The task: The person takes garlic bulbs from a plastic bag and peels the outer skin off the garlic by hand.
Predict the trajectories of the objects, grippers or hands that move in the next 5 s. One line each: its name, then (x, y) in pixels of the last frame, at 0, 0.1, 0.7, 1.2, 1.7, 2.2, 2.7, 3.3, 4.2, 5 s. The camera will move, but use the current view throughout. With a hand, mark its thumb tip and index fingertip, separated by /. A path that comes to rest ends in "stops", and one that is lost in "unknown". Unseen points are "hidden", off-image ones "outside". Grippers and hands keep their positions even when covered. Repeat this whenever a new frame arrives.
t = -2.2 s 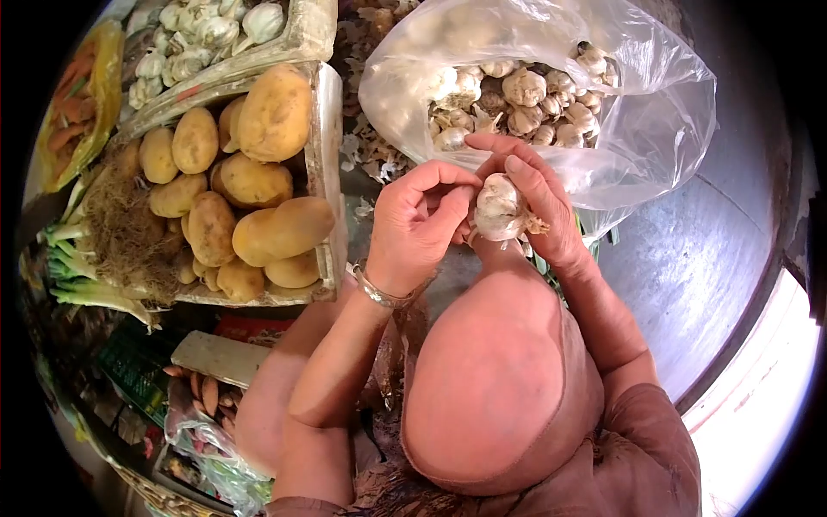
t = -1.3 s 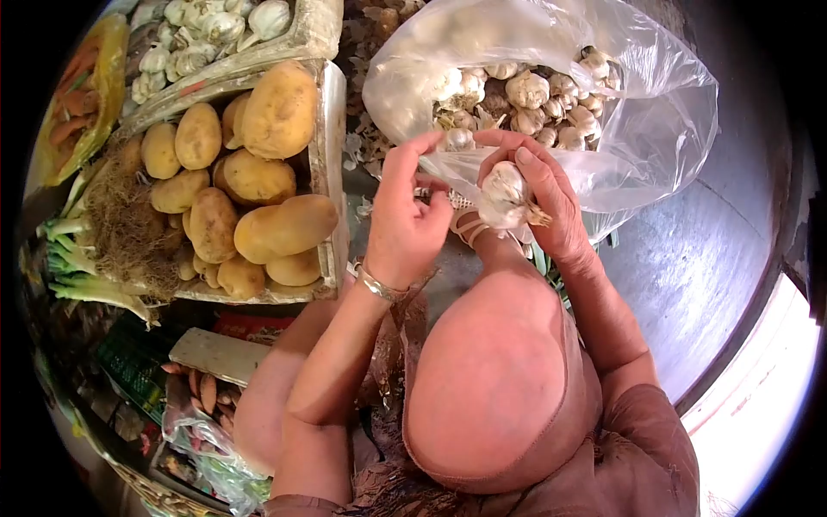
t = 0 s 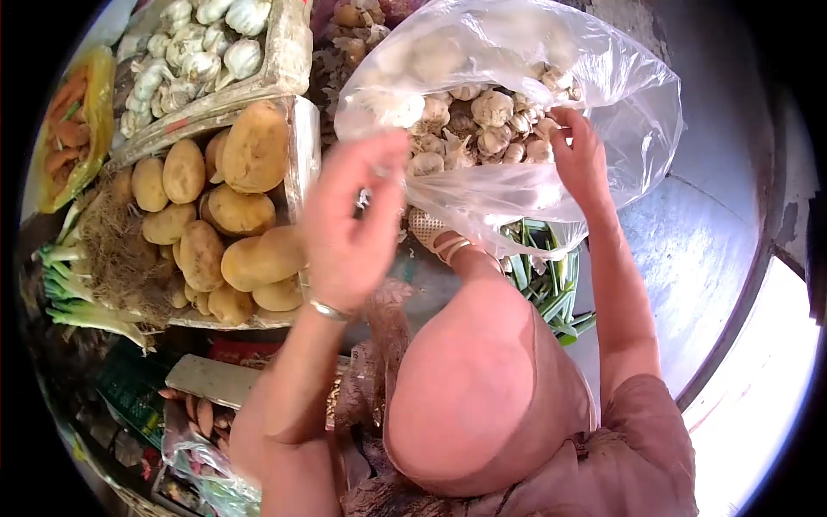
garlic bulb: hidden hidden (478, 190) (448, 209) (433, 227) (431, 259) (451, 263) (392, 248) hidden hidden
garlic bulb: hidden hidden (534, 153) (534, 153) (534, 153) (539, 154) (462, 217) (387, 172) hidden hidden
left hand: (393, 174)/(400, 140) (434, 211)/(445, 184) (463, 221)/(445, 173) (447, 206)/(454, 184) (417, 195)/(446, 196) (444, 220)/(447, 222) (467, 235)/(457, 183) (404, 194)/(392, 141) (449, 221)/(460, 194) (454, 222)/(438, 172)
right hand: (556, 128)/(556, 113) (555, 127)/(559, 112) (502, 162)/(475, 170) (474, 180)/(461, 190) (455, 217)/(445, 208) (537, 163)/(543, 137) (482, 195)/(460, 190) (503, 167)/(495, 154) (551, 109)/(564, 94) (456, 231)/(453, 175)

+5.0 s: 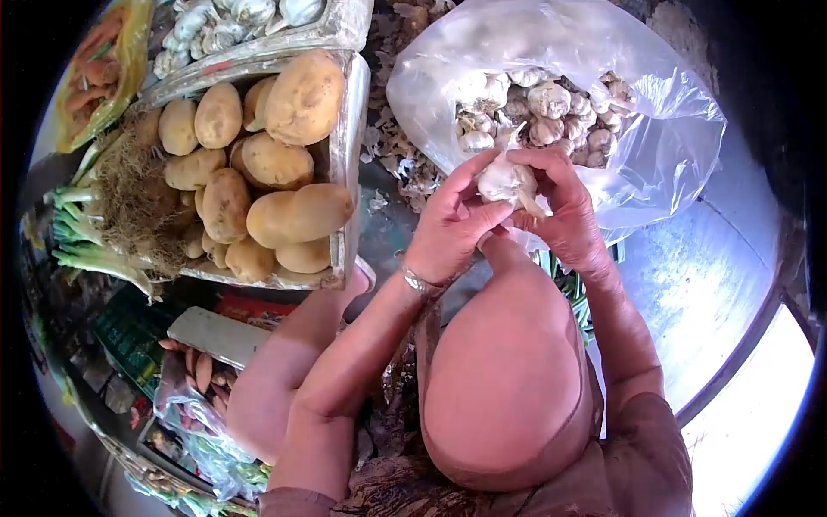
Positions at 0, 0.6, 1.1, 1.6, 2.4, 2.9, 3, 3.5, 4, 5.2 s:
clear plastic bag: (556, 114) (556, 114) (548, 105) (543, 98) stops
garlic bulb: (505, 182) (484, 215) (472, 219) (474, 229) (468, 225) (483, 249) (471, 241) (209, 80) (421, 187) (436, 181)
garlic bulb: hidden hidden hidden (476, 84) (485, 170) (496, 186) (481, 170) (189, 19) hidden hidden
left hand: (508, 206)/(496, 153) (477, 181)/(493, 168) (489, 196)/(493, 193) (491, 207)/(496, 197) (506, 200)/(482, 134) (520, 226)/(499, 154) (503, 214)/(478, 142) (194, 28)/(186, 31) (375, 126)/(447, 114) (446, 171)/(445, 141)
right hand: (507, 216)/(513, 159) (515, 207)/(511, 198) (539, 15)/outside (478, 102)/(481, 57) (507, 151)/(490, 131) (517, 148)/(492, 174) (522, 142)/(500, 176) (488, 178)/(482, 172) (477, 207)/(473, 152) (468, 159)/(463, 168)

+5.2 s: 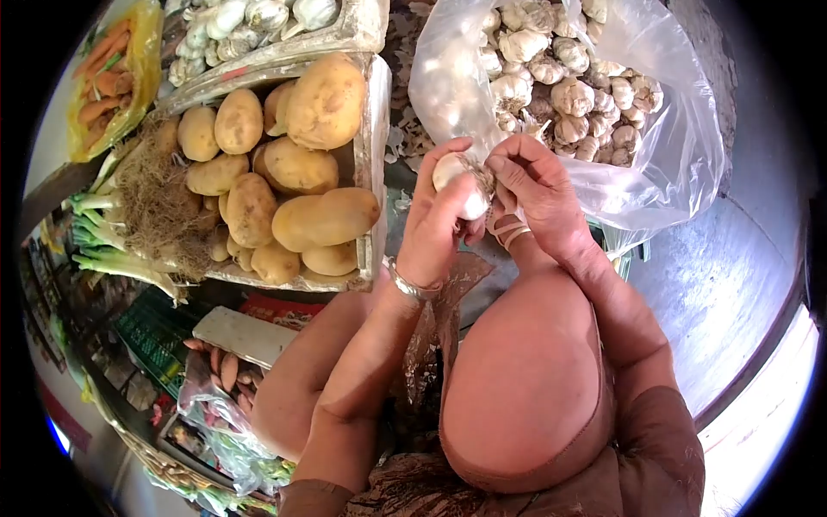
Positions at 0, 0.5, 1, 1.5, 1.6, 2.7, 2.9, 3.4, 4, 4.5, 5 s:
garlic bulb: (463, 185) (478, 163) (404, 120) hidden hidden hidden hidden hidden hidden hidden hidden
garlic bulb: hidden hidden hidden (512, 102) (515, 104) (516, 156) (524, 160) (284, 76) (188, 64) stops
garlic bulb: hidden hidden hidden hidden hidden (574, 94) (574, 94) (574, 94) (574, 91) (527, 79) (521, 148)
left hand: (473, 175)/(470, 143) (475, 181)/(459, 137) (430, 141)/(385, 81) (225, 14)/outside (241, 5)/outside (514, 183)/(503, 118) (489, 173)/(479, 119) (325, 58)/(273, 24) (201, 60)/(173, 48) (521, 172)/(499, 112) (506, 163)/(511, 121)
right hand: (495, 161)/(490, 171) (500, 170)/(489, 130) (531, 129)/(527, 106) (525, 120)/(520, 81) (522, 122)/(519, 85) (555, 154)/(535, 119) (561, 152)/(540, 124) (548, 157)/(533, 131) (578, 88)/(578, 64) (521, 103)/(536, 57) (522, 191)/(527, 112)

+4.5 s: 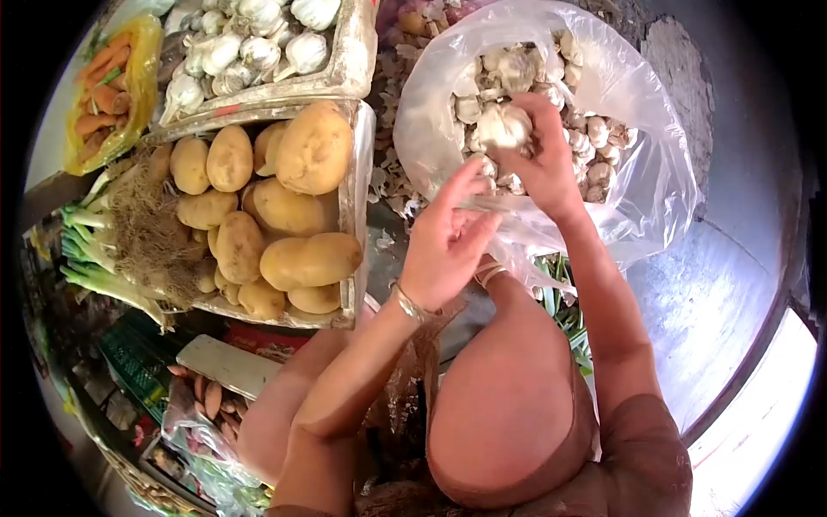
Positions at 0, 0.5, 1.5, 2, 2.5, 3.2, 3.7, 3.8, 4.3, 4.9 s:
garlic bulb: (504, 128) (495, 199) (272, 53) hidden hidden hidden hidden hidden hidden hidden
garlic bulb: hidden hidden hidden hidden (502, 104) (463, 168) hidden hidden hidden hidden
left hand: (495, 220)/(476, 162) (481, 213)/(487, 172) (321, 55)/(283, 8) outside (464, 130)/(459, 67) (478, 171)/(470, 130) outside outside (453, 17)/outside (482, 233)/(475, 185)
right hand: (497, 151)/(513, 106) (495, 239)/(502, 163) (478, 93)/(477, 61) (468, 76)/(468, 58) (507, 94)/(501, 89) (516, 157)/(511, 147) (503, 177)/(494, 169) (506, 175)/(497, 165) (496, 144)/(489, 105) (507, 145)/(503, 117)

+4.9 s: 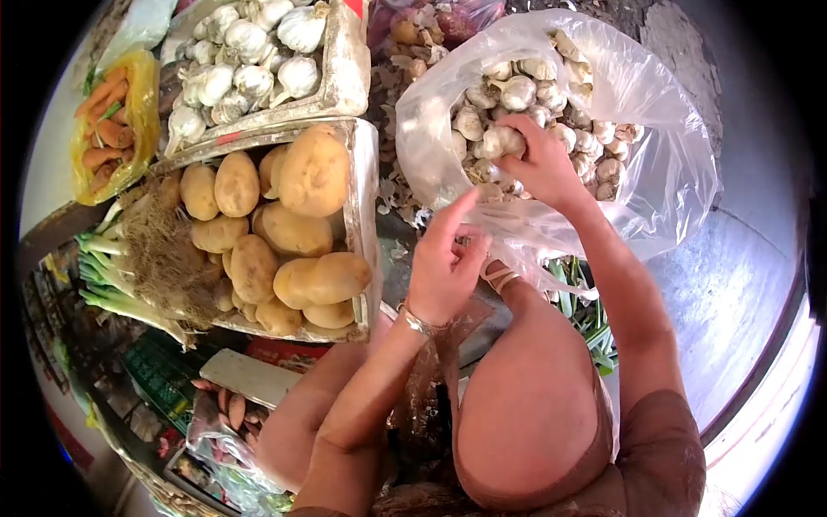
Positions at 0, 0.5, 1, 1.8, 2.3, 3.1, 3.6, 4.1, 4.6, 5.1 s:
garlic bulb: (503, 143) (478, 212) (314, 182) hidden hidden hidden hidden hidden hidden hidden
garlic bulb: hidden hidden hidden (508, 161) (493, 222) (563, 93) hidden hidden hidden hidden
garlic bulb: hidden hidden hidden hidden hidden hidden (529, 245) (498, 250) (508, 261) (497, 263)
left hand: (487, 244)/(478, 196) (498, 234)/(479, 182) (362, 173)/(336, 137) (248, 74)/(229, 39) (515, 241)/(501, 199) (482, 202)/(488, 161) (541, 257)/(535, 196) (500, 232)/(515, 241) (504, 228)/(520, 250) (491, 224)/(506, 216)
right hand: (509, 151)/(502, 122) (499, 181)/(498, 173) (451, 170)/(449, 136) (526, 147)/(504, 143) (507, 183)/(497, 203) (597, 125)/(614, 121) (538, 211)/(519, 206) (585, 162)/(587, 143) (508, 190)/(512, 134) (590, 160)/(594, 132)

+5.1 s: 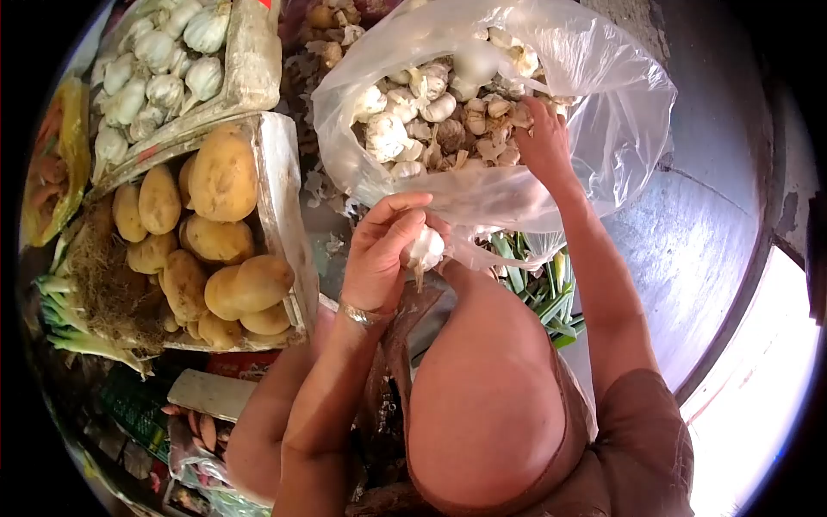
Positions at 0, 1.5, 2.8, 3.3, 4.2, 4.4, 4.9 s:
garlic bulb: (421, 247) (414, 275) (438, 281) hidden hidden hidden (413, 268)
garlic bulb: hidden hidden (478, 208) (455, 220) (460, 205) (466, 212) (433, 191)
left hand: (409, 205)/(426, 194) (429, 231)/(430, 189) (457, 229)/(457, 211) (479, 249)/(440, 194) (467, 245)/(435, 182) (473, 242)/(443, 188) (432, 218)/(414, 179)
right hand: (524, 126)/(526, 97) (486, 239)/(484, 237) (490, 164)/(469, 154) (474, 175)/(468, 145) (468, 190)/(450, 169) (468, 192)/(453, 183) (493, 171)/(475, 196)

